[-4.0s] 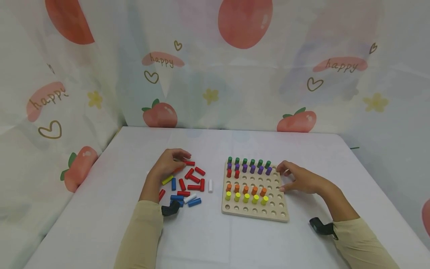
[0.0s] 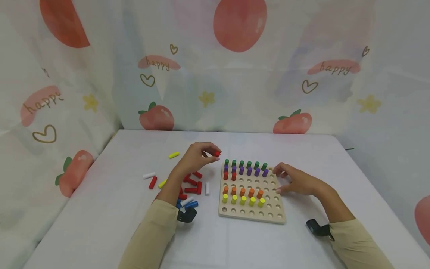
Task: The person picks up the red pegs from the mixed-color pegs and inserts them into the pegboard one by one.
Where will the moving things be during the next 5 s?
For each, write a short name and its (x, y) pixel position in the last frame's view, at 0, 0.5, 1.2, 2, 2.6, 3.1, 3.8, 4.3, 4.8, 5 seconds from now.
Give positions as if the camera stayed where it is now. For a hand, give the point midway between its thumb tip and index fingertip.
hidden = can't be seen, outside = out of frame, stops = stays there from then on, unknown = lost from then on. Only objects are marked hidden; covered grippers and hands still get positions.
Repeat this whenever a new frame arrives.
red peg: (217, 155) (225, 157) (232, 160) (241, 164) (244, 169) (242, 170) (242, 173) stops
left hand: (227, 156) (236, 158) (242, 161) (251, 165) (254, 170) (252, 171) (252, 174) stops

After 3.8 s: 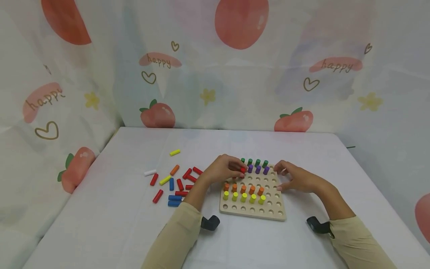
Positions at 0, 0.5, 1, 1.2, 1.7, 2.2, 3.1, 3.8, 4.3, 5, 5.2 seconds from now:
left hand: (252, 172) (253, 174) (253, 174) (253, 173) (253, 174) (253, 173) (240, 169) (221, 170) (207, 168) (193, 167) (195, 169)

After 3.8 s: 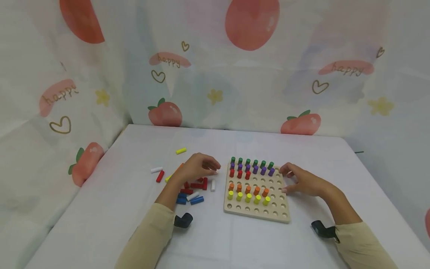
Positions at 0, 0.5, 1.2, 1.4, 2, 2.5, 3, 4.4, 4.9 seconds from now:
red peg: (193, 171) (193, 171) (193, 171) (190, 170) (189, 168) (188, 168) (187, 165) (188, 163) (189, 157)
left hand: (226, 170) (213, 168) (199, 166) (201, 168) (199, 168) (197, 168) (196, 164) (198, 163) (199, 156)

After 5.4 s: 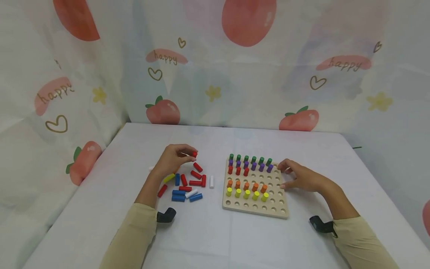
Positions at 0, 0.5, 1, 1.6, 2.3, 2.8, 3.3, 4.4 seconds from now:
red peg: (194, 155) (206, 155) (213, 157) (222, 159) (235, 160) (240, 161) (247, 163) (257, 166)
left hand: (204, 155) (215, 156) (223, 158) (231, 159) (245, 160) (250, 162) (256, 164) (266, 168)

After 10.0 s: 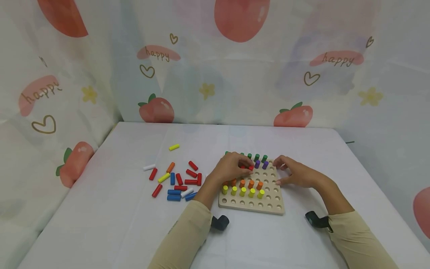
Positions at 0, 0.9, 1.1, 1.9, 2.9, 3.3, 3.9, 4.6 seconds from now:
left hand: (260, 169) (256, 168) (254, 168) (236, 167) (212, 163) (204, 161) (195, 161) (195, 162)

